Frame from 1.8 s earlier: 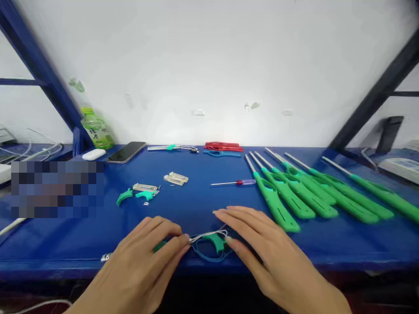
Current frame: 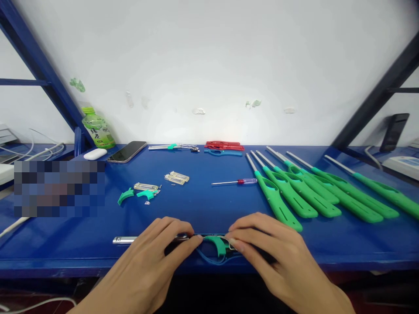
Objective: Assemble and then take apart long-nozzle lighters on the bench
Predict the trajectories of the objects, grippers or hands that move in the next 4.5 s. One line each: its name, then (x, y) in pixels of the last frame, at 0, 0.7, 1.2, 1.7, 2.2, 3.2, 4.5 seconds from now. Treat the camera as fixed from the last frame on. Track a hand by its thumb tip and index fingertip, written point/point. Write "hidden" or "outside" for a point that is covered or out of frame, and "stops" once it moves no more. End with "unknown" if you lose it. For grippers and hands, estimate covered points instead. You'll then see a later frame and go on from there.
blue lighter body with metal nozzle and green trigger: (204, 241) (204, 240) (195, 236) stops
clear plastic gas tank: (174, 180) (174, 180) (174, 180) (174, 180) (174, 180) (174, 180) (191, 180)
left hand: (165, 245)/(205, 240) (165, 244)/(203, 239) (158, 217)/(167, 204) (143, 200)/(143, 199) (149, 200)/(148, 202) (138, 210)/(153, 202) (126, 219)/(146, 208)
right hand: (236, 243)/(225, 245) (240, 238)/(229, 237) (232, 254)/(223, 232) (235, 241)/(225, 233) (236, 241)/(228, 230) (237, 218)/(227, 216) (196, 183)/(196, 184)

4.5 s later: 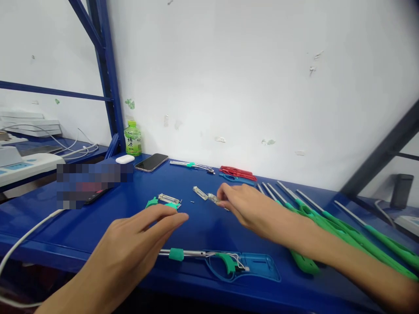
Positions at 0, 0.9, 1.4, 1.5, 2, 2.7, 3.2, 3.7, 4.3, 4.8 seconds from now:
blue lighter body with metal nozzle and green trigger: (215, 259) (215, 259) (215, 259) (215, 259) (215, 259) (215, 259) (230, 258) (232, 259) stops
clear plastic gas tank: (216, 200) (230, 216) (231, 220) (230, 222) (231, 231) (238, 205) (251, 233) (253, 247) (254, 246) (257, 247)
small white valve lever: hidden (222, 211) (219, 212) (218, 214) (215, 221) (227, 203) hidden hidden hidden hidden
left hand: (170, 224)/(184, 217) (211, 217)/(209, 232) (207, 216)/(208, 233) (205, 215)/(208, 234) (192, 224)/(204, 248) (216, 226)/(222, 218) (228, 254)/(239, 248) (227, 256)/(239, 259) stops
right hand: (221, 203)/(220, 204) (222, 224)/(219, 214) (225, 229)/(221, 221) (227, 231)/(221, 221) (229, 241)/(219, 227) (241, 209)/(229, 202) (247, 263)/(243, 242) (247, 253)/(247, 254) (245, 248)/(245, 252) (261, 236)/(248, 248)

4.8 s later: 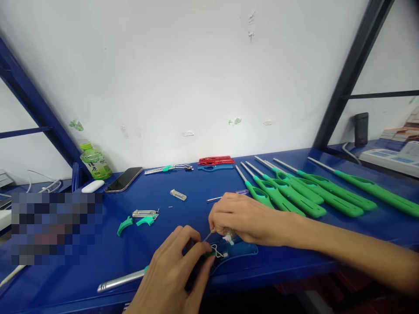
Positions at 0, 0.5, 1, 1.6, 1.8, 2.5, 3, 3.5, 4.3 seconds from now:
clear plastic gas tank: (228, 235) (229, 233) (226, 218) (217, 227) (216, 228) (215, 229) (215, 226) (219, 226) (219, 226)
left hand: (204, 254)/(213, 253) (204, 255)/(208, 234) (200, 240)/(210, 237) (200, 240)/(208, 235) (199, 240)/(208, 234) (199, 239)/(208, 235) (196, 239)/(204, 240) (196, 238)/(202, 241) (194, 238)/(201, 243)
right hand: (235, 221)/(221, 239) (231, 220)/(226, 238) (215, 237)/(224, 228) (215, 235)/(216, 238) (215, 233)/(214, 237) (215, 231)/(207, 234) (217, 229)/(198, 222) (214, 240)/(202, 232) (215, 242)/(203, 233)

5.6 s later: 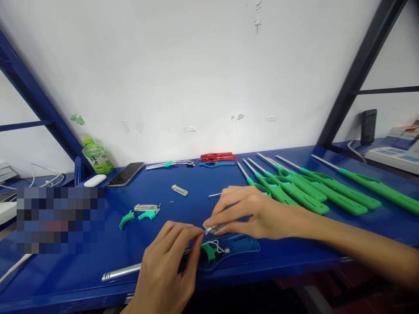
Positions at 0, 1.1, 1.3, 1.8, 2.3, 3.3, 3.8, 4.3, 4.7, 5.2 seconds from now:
clear plastic gas tank: (217, 228) (216, 231) (216, 231) (216, 221) (219, 220) (215, 229) (215, 232) (223, 222) (236, 236) (238, 240)
left hand: (198, 234)/(207, 236) (198, 236)/(208, 240) (198, 236)/(208, 240) (199, 234)/(206, 234) (198, 232)/(205, 234) (199, 235)/(205, 239) (200, 236)/(206, 241) (194, 242)/(208, 232) (194, 247)/(208, 239) (197, 250)/(213, 243)
right hand: (218, 237)/(204, 229) (219, 234)/(205, 233) (218, 234)/(205, 233) (217, 230)/(204, 223) (217, 231)/(208, 226) (220, 227)/(208, 229) (220, 230)/(209, 233) (223, 233)/(218, 228) (235, 241)/(224, 234) (242, 247)/(225, 238)

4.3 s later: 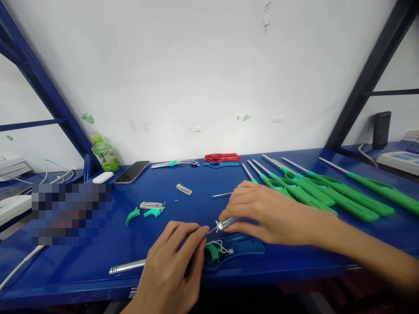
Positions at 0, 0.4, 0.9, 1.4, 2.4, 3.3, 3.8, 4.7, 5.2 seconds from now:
clear plastic gas tank: (228, 222) (240, 237) (242, 241) stops
blue lighter cover half: (221, 164) (221, 164) (221, 164) (221, 164) (221, 164) (221, 164) (221, 164) (221, 175) (220, 177)
left hand: (198, 240)/(212, 231) (198, 246)/(212, 238) (201, 248)/(218, 243) (201, 248)/(217, 243) (217, 267)/(231, 247) (213, 261)/(225, 239) (200, 250)/(210, 231) (190, 238)/(203, 234) (190, 238)/(202, 233)
right hand: (228, 232)/(222, 228) (239, 242)/(228, 234) (246, 248)/(229, 238) (248, 246)/(229, 241) (250, 245)/(229, 239) (253, 240)/(237, 222) (230, 174)/(225, 168) (229, 176)/(225, 171) (225, 179)/(222, 174)

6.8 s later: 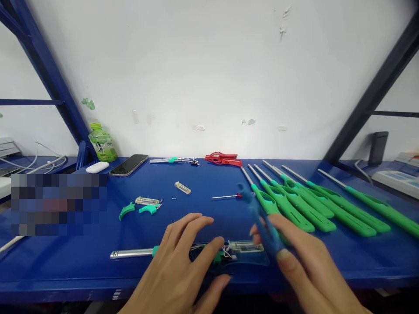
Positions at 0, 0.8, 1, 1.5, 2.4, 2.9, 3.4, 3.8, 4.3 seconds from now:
blue lighter cover half: (264, 227) (252, 227) (251, 229) (249, 231) (246, 240) (232, 249) (228, 252) stops
left hand: (215, 265)/(223, 242) (219, 261)/(229, 247) (219, 260)/(230, 248) (218, 261)/(230, 248) (175, 238)/(190, 227) (185, 254)/(197, 235) (182, 249)/(190, 247) (182, 249)/(190, 249) (179, 246)/(190, 257)
right hand: (276, 250)/(262, 215) (254, 251)/(236, 232) (254, 252)/(238, 233) (251, 253)/(238, 237) (251, 250)/(249, 226) (238, 258)/(235, 237) (233, 261)/(228, 240) (238, 259)/(227, 240) (239, 259)/(224, 237)

